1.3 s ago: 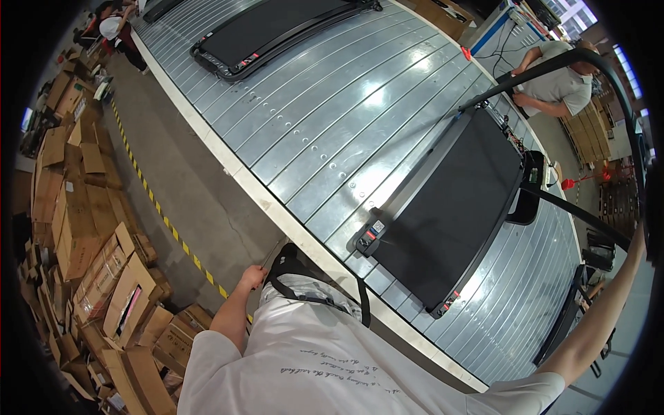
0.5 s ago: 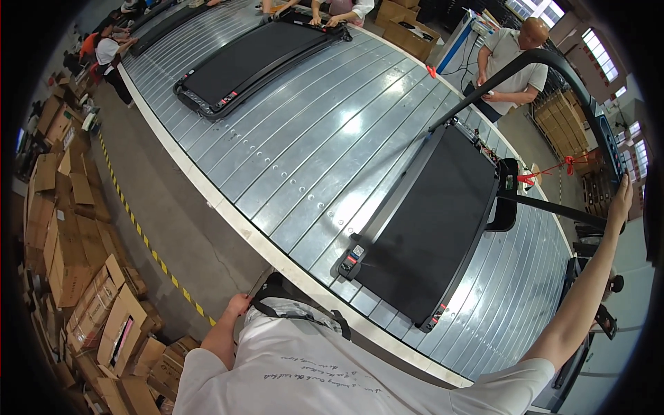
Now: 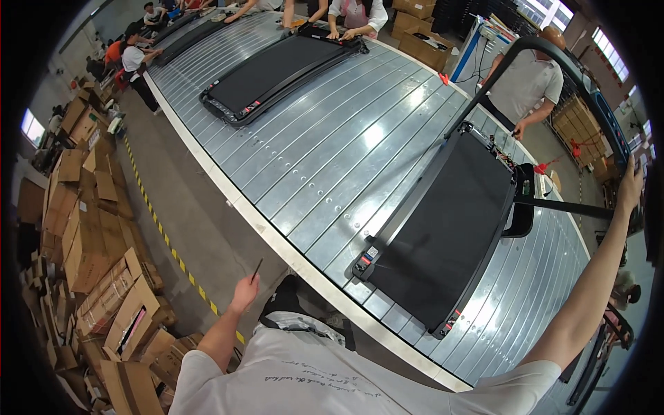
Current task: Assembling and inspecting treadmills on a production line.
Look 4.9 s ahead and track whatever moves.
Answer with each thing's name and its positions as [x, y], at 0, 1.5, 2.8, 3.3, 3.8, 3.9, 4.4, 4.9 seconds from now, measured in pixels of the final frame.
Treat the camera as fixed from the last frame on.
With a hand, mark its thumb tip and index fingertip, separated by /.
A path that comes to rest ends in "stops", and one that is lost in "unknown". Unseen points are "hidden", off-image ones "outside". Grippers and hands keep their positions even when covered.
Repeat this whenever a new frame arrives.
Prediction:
yellow and black handled hex wrench: [254, 275] [350, 293] [345, 290] [345, 303] [359, 309] [349, 315] [355, 322] [365, 340]
left hand: [258, 279]/[257, 283] [358, 289]/[357, 288] [348, 293]/[344, 296] [359, 300]/[356, 304] [363, 304]/[361, 308] [360, 309]/[358, 312] [363, 310]/[362, 314] [369, 326]/[366, 330]
right hand: [631, 158]/[640, 160] [338, 301]/[338, 299] [332, 305]/[339, 305] [348, 318]/[345, 310] [355, 327]/[359, 328] [351, 327]/[349, 320] [350, 335]/[362, 339] [352, 358]/[363, 359]

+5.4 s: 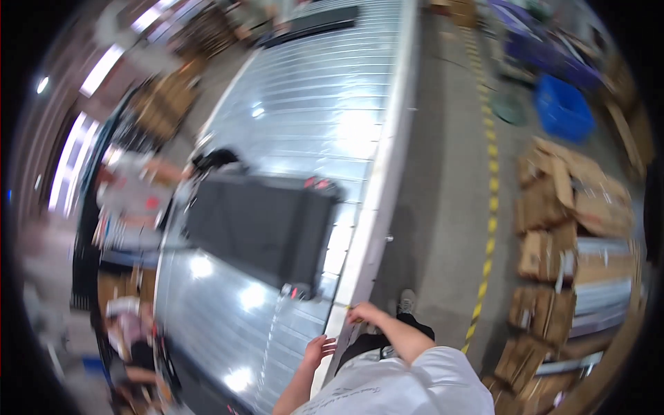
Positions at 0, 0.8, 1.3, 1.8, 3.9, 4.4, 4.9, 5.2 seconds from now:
yellow and black handled hex wrench: [344, 306] [355, 194] [360, 152] [363, 158] [370, 200] [376, 192] [381, 185] [356, 174]
left hand: [324, 339]/[329, 339] [323, 332]/[329, 340] [349, 260]/[353, 270] [355, 297]/[358, 307] [358, 355]/[364, 362] [353, 354]/[356, 361] [357, 353]/[360, 359] [334, 336]/[338, 344]
right hand: [352, 319]/[349, 318] [358, 197]/[360, 198] [367, 156]/[367, 153] [370, 161]/[367, 159] [380, 200]/[371, 197] [378, 199]/[377, 201] [384, 182]/[380, 180] [365, 163]/[363, 167]

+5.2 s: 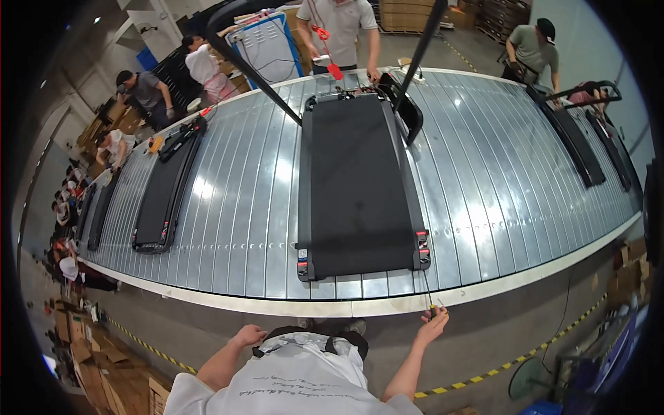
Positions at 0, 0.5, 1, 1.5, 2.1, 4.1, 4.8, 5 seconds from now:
yellow and black handled hex wrench: [432, 304] [417, 307] [427, 304] [449, 292] [435, 306] [280, 296] [274, 305] [275, 300]
left hand: [266, 334]/[261, 336] [249, 344]/[247, 346] [273, 325]/[268, 328] [360, 315]/[351, 316] [280, 346]/[274, 346] [285, 281]/[287, 287] [281, 292]/[281, 298] [279, 286]/[280, 292]
right hand: [444, 312]/[442, 308] [415, 320]/[428, 316] [420, 320]/[418, 314] [456, 304]/[457, 298] [435, 307]/[443, 295] [270, 312]/[279, 297] [274, 317]/[276, 312] [277, 312]/[280, 315]

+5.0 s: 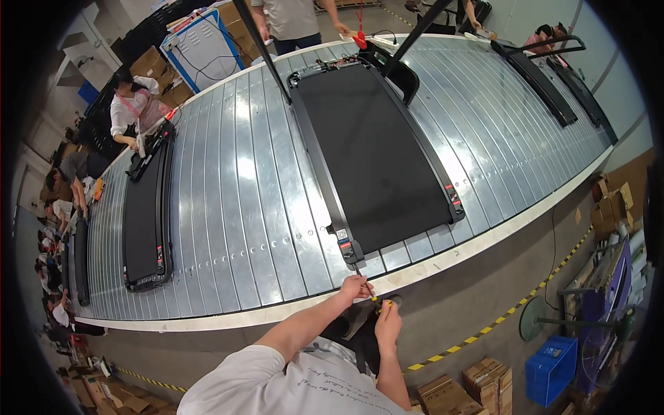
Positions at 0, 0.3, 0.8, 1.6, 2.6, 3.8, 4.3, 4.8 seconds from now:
yellow and black handled hex wrench: [370, 294] [356, 314] [372, 298] [364, 303] [512, 244] [523, 206] [449, 266] [382, 341]
red safety key with cord and clip: [360, 31] [360, 31] [360, 31] [360, 31] [360, 31] [485, 87] [430, 318] [381, 355]
left hand: [365, 277]/[367, 283] [358, 299]/[360, 304] [368, 286]/[372, 291] [334, 296]/[338, 299] [405, 237]/[408, 244] [499, 79]/[501, 92] [431, 306]/[442, 306] [383, 350]/[390, 344]
right hand: [386, 305]/[385, 308] [368, 326]/[357, 323] [374, 313]/[377, 310] [368, 317]/[368, 303] [513, 250]/[516, 240] [518, 211]/[514, 210] [448, 271]/[439, 273] [383, 353]/[377, 351]

